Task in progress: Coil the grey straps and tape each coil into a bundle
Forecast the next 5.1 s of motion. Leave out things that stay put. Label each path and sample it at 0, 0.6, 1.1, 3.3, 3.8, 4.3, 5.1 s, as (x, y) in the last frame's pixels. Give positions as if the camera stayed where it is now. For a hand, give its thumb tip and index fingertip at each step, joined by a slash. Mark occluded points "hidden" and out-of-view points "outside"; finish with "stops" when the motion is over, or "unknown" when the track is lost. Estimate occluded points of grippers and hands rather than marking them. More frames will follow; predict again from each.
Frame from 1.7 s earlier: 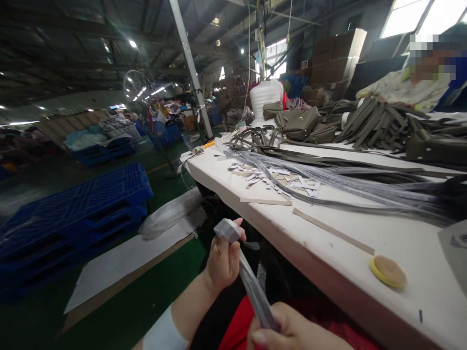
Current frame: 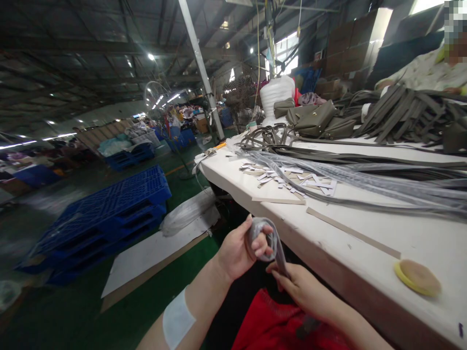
grey plastic-sleeved strap: (266, 238) (274, 263) (285, 251) hidden hidden (299, 310) (279, 242)
short cardboard strip: (278, 201) (278, 201) (278, 201) (278, 201) (278, 201) (330, 209) (285, 256)
long brown cardboard strip: (352, 232) (352, 232) (352, 232) (350, 228) (360, 207) stops
left hand: (251, 214)/(273, 230) (274, 245)/(277, 285) (273, 232)/(286, 245) unknown
right hand: (272, 274)/(266, 280) (295, 260)/(298, 271) (292, 257)/(281, 261) (374, 243)/(372, 245) (372, 214)/(370, 220) (349, 229)/(341, 231) (287, 263)/(289, 278)

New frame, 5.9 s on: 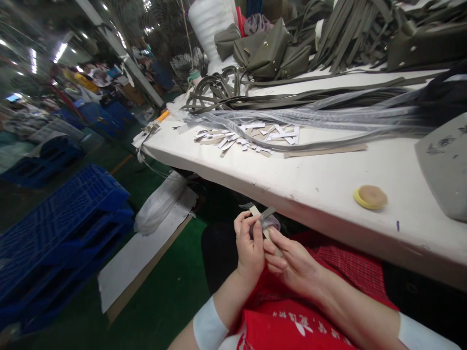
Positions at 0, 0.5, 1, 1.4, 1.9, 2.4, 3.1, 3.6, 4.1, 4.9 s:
grey plastic-sleeved strap: (269, 223) (273, 229) (277, 259) (291, 282) (293, 284) (291, 285) (297, 249) (303, 246) (310, 243) (295, 248)
short cardboard strip: (261, 224) (265, 225) (272, 237) (288, 259) (296, 268) (295, 273) (292, 250) (298, 247) (304, 244) (293, 240)
piece of clear tape: hidden hidden hidden hidden hidden hidden hidden outside (451, 231) (302, 250)
right hand: (269, 228)/(268, 239) (272, 231)/(273, 241) (288, 253)/(280, 252) (290, 256)/(290, 260) (293, 270)/(298, 263) (307, 275)/(305, 280) outside outside outside/(464, 239) (303, 257)/(310, 266)

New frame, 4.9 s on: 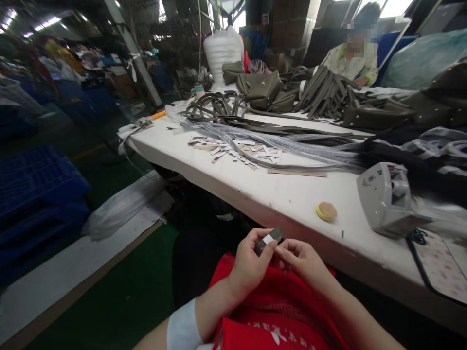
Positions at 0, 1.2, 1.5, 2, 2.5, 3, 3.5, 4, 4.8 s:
grey plastic-sleeved strap: (269, 243) (280, 231) (311, 225) outside hidden hidden hidden hidden hidden
grey plastic-sleeved strap: (276, 166) (276, 166) (276, 166) (276, 166) (276, 166) (287, 165) (277, 122) (201, 157) (230, 276)
short cardboard strip: (268, 239) (280, 225) (312, 233) hidden hidden hidden hidden hidden hidden
left hand: (272, 241)/(272, 234) (275, 244)/(283, 234) (277, 227)/(282, 214) (264, 180)/(259, 171) (261, 185)/(261, 173) (262, 186)/(261, 175) (237, 150)/(254, 161) outside (223, 287)/(229, 304)
right hand: (274, 248)/(279, 260) (279, 243)/(272, 237) (312, 232)/(306, 229) (459, 120)/outside (377, 128)/(384, 132) (323, 166)/(316, 167) (312, 136)/(309, 140) (305, 188)/(323, 193) (247, 233)/(242, 229)

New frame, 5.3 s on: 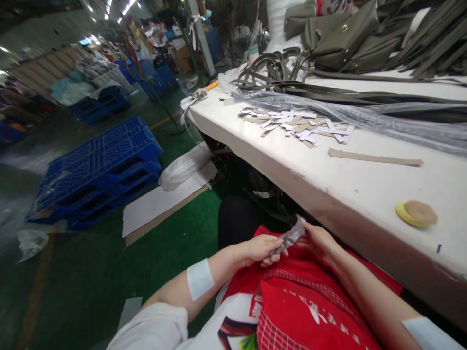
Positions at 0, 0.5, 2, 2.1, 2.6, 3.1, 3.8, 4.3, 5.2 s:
grey plastic-sleeved strap: (289, 238) (287, 240) (301, 207) (299, 210) (301, 195) (271, 193) (267, 188) (296, 208) (282, 202)
left hand: (284, 238)/(286, 255) (289, 231)/(286, 249) (303, 211)/(306, 231) (298, 202)/(308, 223) (288, 210)/(289, 212) (277, 192)/(282, 177) (279, 177)/(286, 171) (295, 209)/(282, 231) (275, 175)/(294, 197)
right hand: (299, 220)/(296, 228) (296, 235)/(306, 249) (317, 196)/(313, 193) (305, 211)/(296, 200) (326, 194)/(319, 205) unknown

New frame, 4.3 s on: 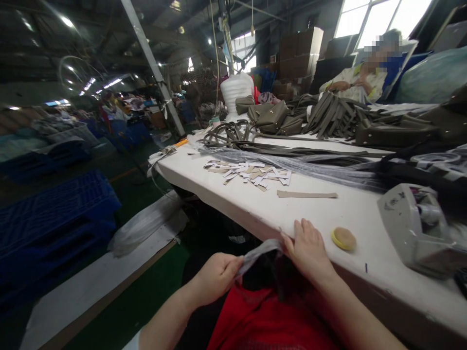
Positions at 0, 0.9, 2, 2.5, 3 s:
grey plastic-sleeved strap: (255, 255) (242, 251) (228, 263) (249, 235) (257, 253)
left hand: (246, 258)/(240, 286) (229, 226)/(244, 245) (225, 233)/(230, 267) (249, 240)/(255, 226) (263, 271)/(262, 272)
right hand: (281, 236)/(288, 222) (254, 273)/(248, 263) (267, 261)/(271, 276) (250, 263)/(252, 281) (273, 251)/(266, 282)

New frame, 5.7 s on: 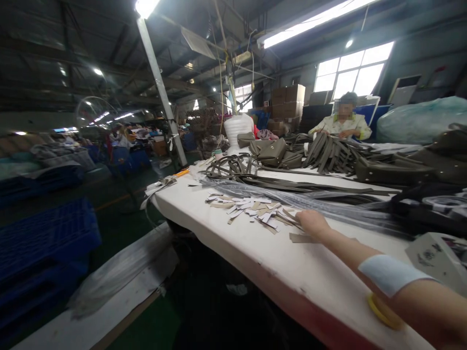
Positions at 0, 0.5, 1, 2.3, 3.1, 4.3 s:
white cardboard strip: (292, 217) (314, 252) (317, 256) (312, 268) (311, 266) outside
white cardboard strips: (286, 220) (310, 252) (309, 270) stops
right hand: (301, 221)/(301, 223) (336, 259)/(328, 259) (330, 274)/(330, 279) (322, 277)/(326, 286) (320, 275)/(328, 286) outside

